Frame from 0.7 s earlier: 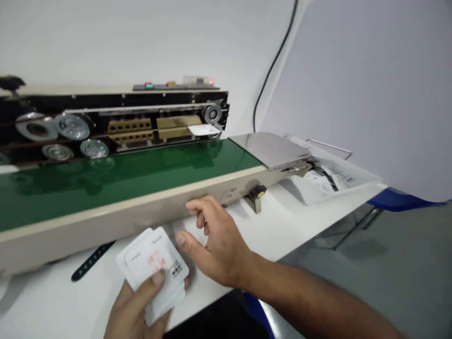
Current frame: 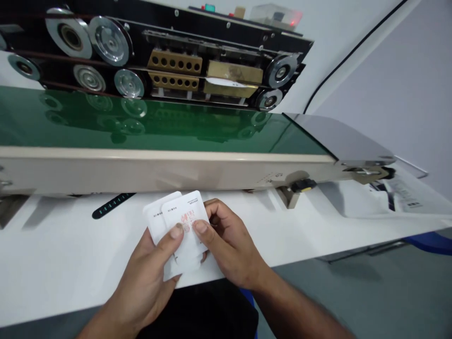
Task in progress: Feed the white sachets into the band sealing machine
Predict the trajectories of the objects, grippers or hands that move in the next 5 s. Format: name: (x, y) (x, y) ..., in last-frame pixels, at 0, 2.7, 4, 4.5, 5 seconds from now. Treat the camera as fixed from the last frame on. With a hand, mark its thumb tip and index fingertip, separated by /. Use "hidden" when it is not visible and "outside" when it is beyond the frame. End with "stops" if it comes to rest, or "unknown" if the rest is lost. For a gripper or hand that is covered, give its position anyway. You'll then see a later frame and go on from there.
white sachet with red print: (186, 224) (345, 130) (354, 107) (300, 98) (262, 97)
right hand: (195, 222)/(201, 225) (357, 126)/(385, 104) (356, 108)/(356, 96) (300, 91)/(304, 97) (221, 197)/(225, 172)

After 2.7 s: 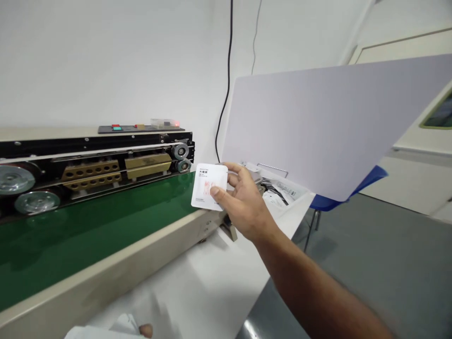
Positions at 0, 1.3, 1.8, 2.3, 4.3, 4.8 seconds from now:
white sachet with red print: (209, 186) (219, 162) (194, 160) (147, 193) stops
white sachet with red print: hidden hidden hidden hidden (196, 176) (195, 156)
right hand: (211, 185)/(220, 167) (220, 162)/(217, 156) (193, 156)/(196, 160) (144, 282)/(141, 255) (192, 176)/(206, 155) (193, 153)/(195, 156)

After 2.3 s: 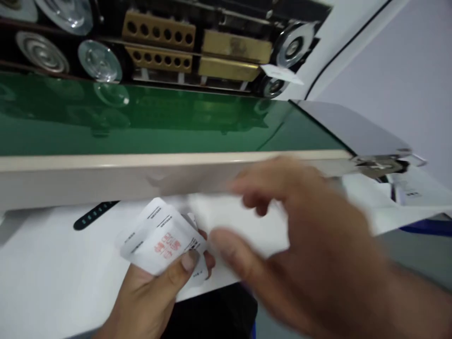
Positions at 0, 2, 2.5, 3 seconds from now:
stack of white sachets: (162, 247) hidden hidden (179, 256)
white sachet with red print: hidden (404, 76) (328, 67) (308, 45)
right hand: (221, 214)/(226, 183) (391, 72)/(427, 37) (321, 62)/(319, 70) (233, 198)/(261, 141)

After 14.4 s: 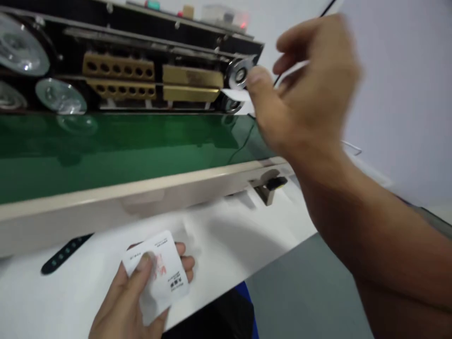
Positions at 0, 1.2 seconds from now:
right hand: (251, 85)/(264, 72) (177, 271)/(180, 224)

